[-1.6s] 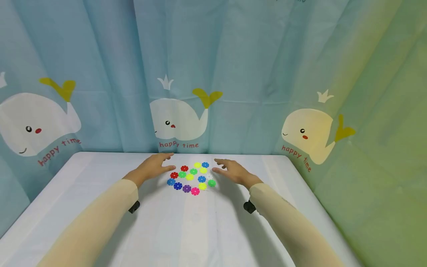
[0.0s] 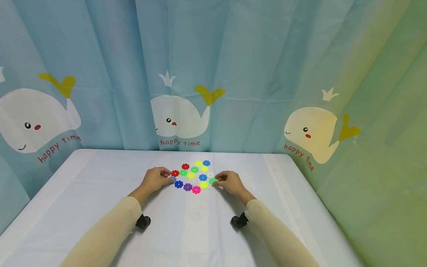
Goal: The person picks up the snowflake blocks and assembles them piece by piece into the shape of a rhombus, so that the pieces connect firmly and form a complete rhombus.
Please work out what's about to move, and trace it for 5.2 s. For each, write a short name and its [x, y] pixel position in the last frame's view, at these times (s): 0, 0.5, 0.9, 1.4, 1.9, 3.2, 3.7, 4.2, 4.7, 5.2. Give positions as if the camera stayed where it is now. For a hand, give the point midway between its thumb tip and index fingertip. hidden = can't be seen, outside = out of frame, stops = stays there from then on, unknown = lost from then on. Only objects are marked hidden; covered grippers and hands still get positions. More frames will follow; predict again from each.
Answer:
light blue snowflake block: [173, 179] [172, 179] [172, 180] [172, 178] [172, 179] [176, 185] [181, 187] [187, 190] [188, 191] [191, 190]
green snowflake block: [213, 181] [213, 181] [213, 181] [213, 180] [214, 180] [213, 184] [211, 185] [207, 188] stops
left hand: [180, 178] [180, 180] [180, 180] [180, 179] [179, 178] [184, 183] [190, 185] [195, 188] [196, 189] [199, 188]
right hand: [222, 181] [222, 182] [222, 183] [223, 182] [224, 180] [222, 182] [219, 184] [216, 187] stops

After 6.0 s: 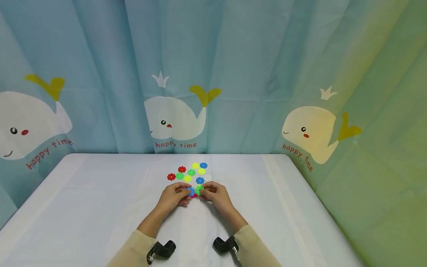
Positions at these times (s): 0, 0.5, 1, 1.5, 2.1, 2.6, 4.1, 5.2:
right hand: [209, 189] [207, 192] [207, 195] [207, 194] [208, 195] [206, 196] [218, 179] [216, 176]

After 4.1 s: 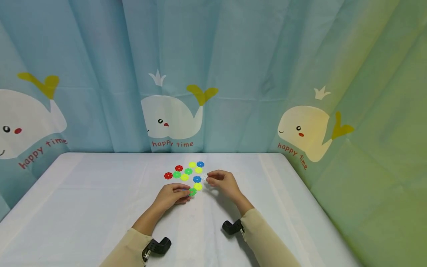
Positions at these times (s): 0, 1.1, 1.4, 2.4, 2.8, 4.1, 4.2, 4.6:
white snowflake block: [204, 177] [204, 176] [204, 176] [205, 181] [205, 186] [202, 187] stops
right hand: [215, 178] [213, 175] [213, 176] [215, 180] [214, 184] [212, 186] stops

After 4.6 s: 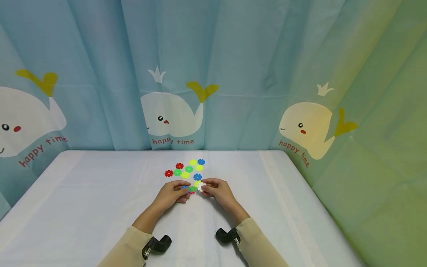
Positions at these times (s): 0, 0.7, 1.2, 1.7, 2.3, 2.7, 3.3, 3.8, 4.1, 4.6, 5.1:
white snowflake block: [201, 187] [199, 188] [199, 188] [198, 189] [198, 189] [197, 189] [195, 189] [194, 190] [193, 190] stops

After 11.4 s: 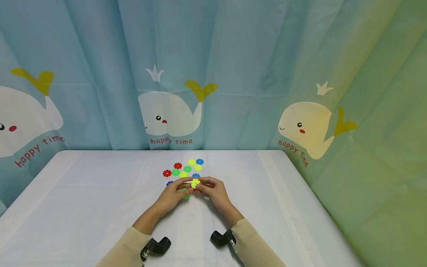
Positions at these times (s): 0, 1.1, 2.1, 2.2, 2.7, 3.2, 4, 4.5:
yellow snowflake block: [195, 183] [189, 181] [185, 179] stops
left hand: [202, 184] [198, 182] [193, 179] stops
right hand: [205, 183] [205, 184] [205, 174] [204, 175] [204, 176] [205, 177] stops

